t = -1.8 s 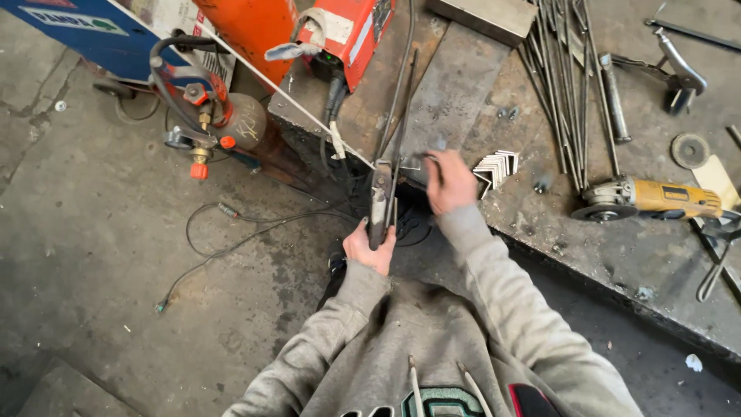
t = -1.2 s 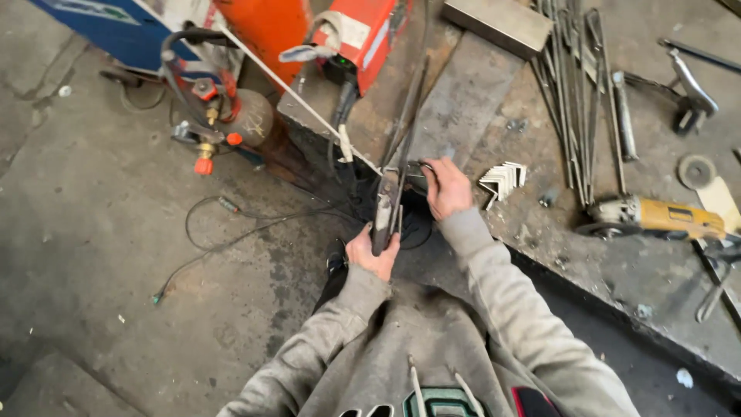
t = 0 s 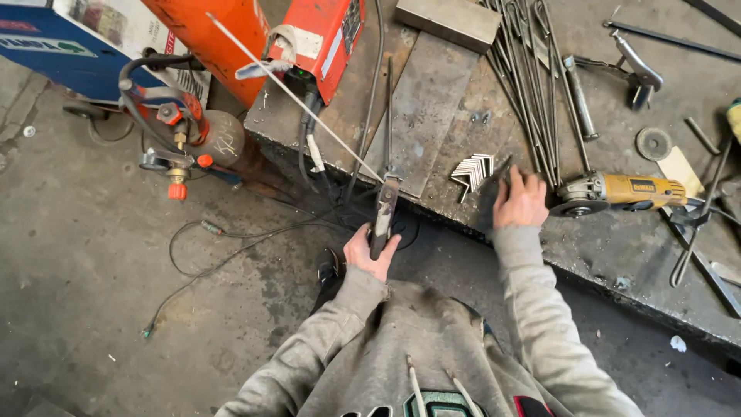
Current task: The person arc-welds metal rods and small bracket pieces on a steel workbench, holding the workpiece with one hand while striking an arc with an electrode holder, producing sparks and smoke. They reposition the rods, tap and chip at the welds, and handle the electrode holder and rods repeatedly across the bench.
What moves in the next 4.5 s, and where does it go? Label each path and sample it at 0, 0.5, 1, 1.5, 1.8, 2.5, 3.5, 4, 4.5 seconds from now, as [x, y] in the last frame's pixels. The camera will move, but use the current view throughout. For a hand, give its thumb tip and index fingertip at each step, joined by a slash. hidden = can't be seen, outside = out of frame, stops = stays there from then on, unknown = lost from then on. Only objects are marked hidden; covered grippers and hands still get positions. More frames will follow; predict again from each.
electrode holder with welding rod: [386, 214] [378, 212] [386, 227] [386, 226] [354, 222] [348, 214] [359, 210] stops
looped steel rod with small bracket: [388, 145] [388, 152] [403, 149] [403, 155] [395, 154] [408, 151] stops
short steel chisel: [502, 167] [507, 173] [507, 173] [507, 173] [507, 173] [502, 186] [420, 179] [428, 174] [436, 174]
left hand: [397, 235]/[379, 228] [402, 242]/[394, 236] [407, 247]/[393, 233] [400, 249]/[386, 240] [375, 248]/[366, 237] [377, 238]/[370, 237] [382, 237]/[372, 236] [380, 234]/[366, 234] [380, 235]/[366, 232]
right hand: [502, 181]/[515, 166] [408, 231]/[403, 236] [420, 230]/[410, 256] [405, 256]/[396, 260] [496, 209]/[510, 195] [503, 180]/[511, 180] [422, 174]/[424, 169] [432, 172]/[431, 167] [446, 169]/[442, 164]

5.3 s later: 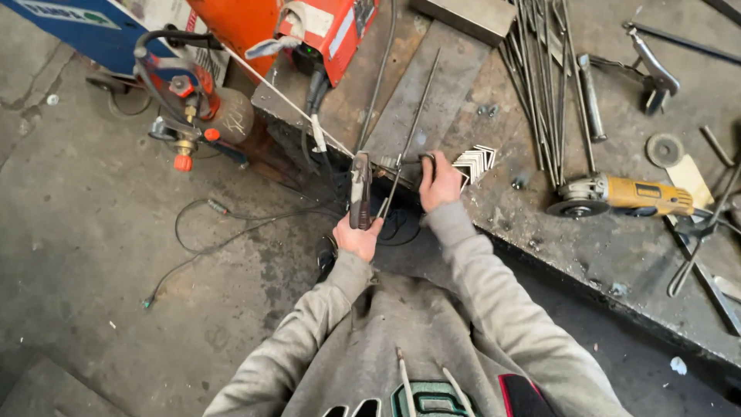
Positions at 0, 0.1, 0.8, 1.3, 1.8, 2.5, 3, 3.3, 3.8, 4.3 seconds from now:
electrode holder with welding rod: [361, 191] [361, 195] [361, 195] [360, 193] [360, 194] [365, 193] [365, 194] [365, 200] [363, 196] [378, 214]
looped steel rod with small bracket: [410, 137] [411, 139] [410, 140] [409, 138] [410, 139] [407, 138] [406, 140] [413, 147] [418, 140] [426, 136]
short steel chisel: [417, 161] [437, 155] [435, 158] [420, 177] [418, 162] [407, 175] [422, 190] [522, 172] stops
left hand: [381, 221]/[369, 220] [381, 222]/[367, 219] [380, 222]/[368, 219] [381, 223]/[367, 218] [380, 222]/[366, 218] [381, 223]/[369, 222] [381, 225]/[366, 222] [383, 231]/[371, 226] [390, 228]/[378, 227] [389, 237]/[376, 228]
right hand: [426, 158]/[428, 156] [449, 154]/[445, 150] [440, 158]/[435, 155] [422, 183]/[422, 174] [424, 166]/[425, 160] [409, 175]/[416, 180] [420, 194]/[422, 195] [492, 187]/[518, 171] [396, 229]/[390, 236] [404, 216]/[399, 222]

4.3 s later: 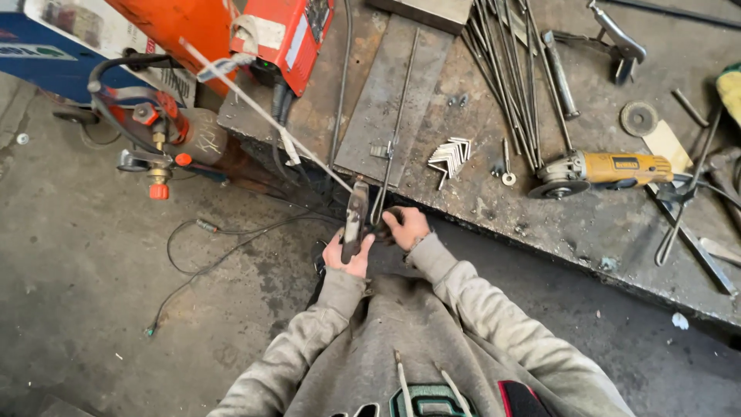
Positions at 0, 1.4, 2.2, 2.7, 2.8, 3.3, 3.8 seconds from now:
electrode holder with welding rod: [355, 218] [358, 135] [353, 106] [350, 119] stops
short steel chisel: [506, 155] [459, 195] [439, 208] [434, 180] [423, 169] [412, 155] [399, 152]
left hand: [372, 237]/[357, 230] [356, 161]/[344, 154] [354, 149]/[332, 122] [369, 187]/[362, 191] stops
right hand: [386, 212]/[382, 219] [467, 209]/[472, 211] [449, 220]/[448, 212] [445, 188]/[444, 180] [435, 175]/[433, 167] [412, 159]/[414, 154] [399, 156]/[402, 151]

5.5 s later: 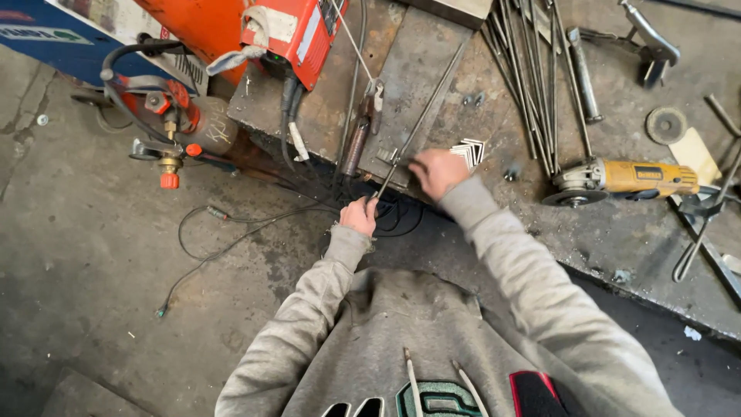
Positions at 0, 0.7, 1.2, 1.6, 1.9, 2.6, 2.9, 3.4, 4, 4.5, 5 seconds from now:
electrode holder with welding rod: [365, 125] [365, 125] [365, 125] [365, 125] [365, 125] [365, 125] [365, 125] [374, 131] [431, 173] [546, 315] [490, 335]
looped steel rod with small bracket: [417, 125] [416, 126] [418, 133] [413, 133] [416, 133] [410, 136] [425, 134] [431, 144] [431, 144] [431, 144] [439, 125]
short steel chisel: [409, 163] [409, 162] [445, 141] [411, 159] [414, 159] [438, 130] [515, 126] [525, 128] stops
left hand: [374, 198]/[371, 207] [375, 195]/[374, 207] [376, 194]/[373, 208] [376, 196]/[373, 209] [375, 192]/[372, 207] [375, 189]/[372, 206] [387, 197]/[383, 206] [373, 170]/[357, 171] [409, 207]/[390, 180] [445, 308]/[443, 286] [402, 190]/[396, 199]
right hand: [408, 167]/[413, 163] [411, 168]/[417, 166] [440, 147]/[444, 144] [412, 161]/[418, 154] [427, 148]/[431, 141] [428, 141]/[438, 133] [512, 128]/[523, 133] [443, 214]/[459, 203] [429, 239]/[421, 212] [556, 324]/[530, 308] [464, 341]/[480, 332]

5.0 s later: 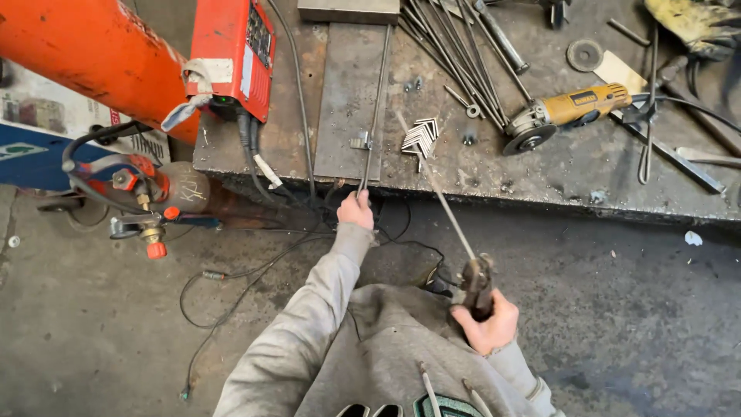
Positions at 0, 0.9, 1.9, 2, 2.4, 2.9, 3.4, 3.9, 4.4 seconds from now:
electrode holder with welding rod: [476, 290] [450, 280] [452, 283] [453, 282] [453, 281] [449, 280] [448, 280] [452, 284] [478, 258]
left hand: [365, 190]/[364, 200] [361, 194]/[351, 194] [354, 163]/[366, 114] [358, 168]/[374, 119] [361, 173]/[381, 126] [377, 182]/[397, 137] [380, 181]/[400, 140] [360, 194]/[347, 190] [359, 211]/[357, 207]
right hand: [458, 306]/[472, 294] [428, 299]/[452, 293] [430, 303]/[463, 292] [430, 303]/[463, 292] [430, 301]/[460, 296] [430, 301]/[461, 295] [429, 301]/[460, 287] [435, 301]/[463, 290] [457, 278]/[476, 276]

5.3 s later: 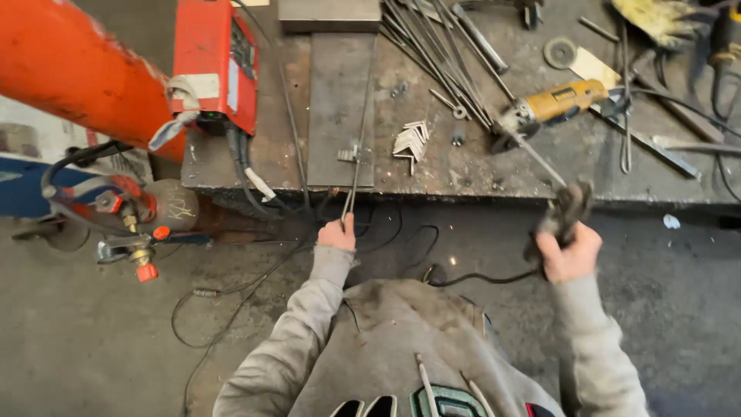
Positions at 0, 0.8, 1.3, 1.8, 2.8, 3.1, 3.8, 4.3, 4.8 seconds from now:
electrode holder with welding rod: [564, 218] [553, 325] [577, 294] [572, 305] [581, 307] [593, 318] [455, 284] [450, 280] [448, 278]
looped steel rod with small bracket: [361, 133] [352, 130] [375, 119] stops
left hand: [349, 213]/[347, 225] [341, 211]/[327, 220] [573, 192]/[609, 147] [619, 184]/[657, 150] [656, 196]/[699, 161] [637, 208]/[676, 170] [319, 173]/[325, 115] [348, 169]/[365, 110] [359, 175]/[381, 122]
right hand: [540, 240]/[545, 236] [523, 323]/[553, 311] [548, 300]/[583, 318] [544, 311]/[577, 315] [550, 317]/[582, 327] [550, 322]/[579, 325] [438, 299]/[460, 275] [433, 295]/[457, 280] [431, 293]/[458, 275]

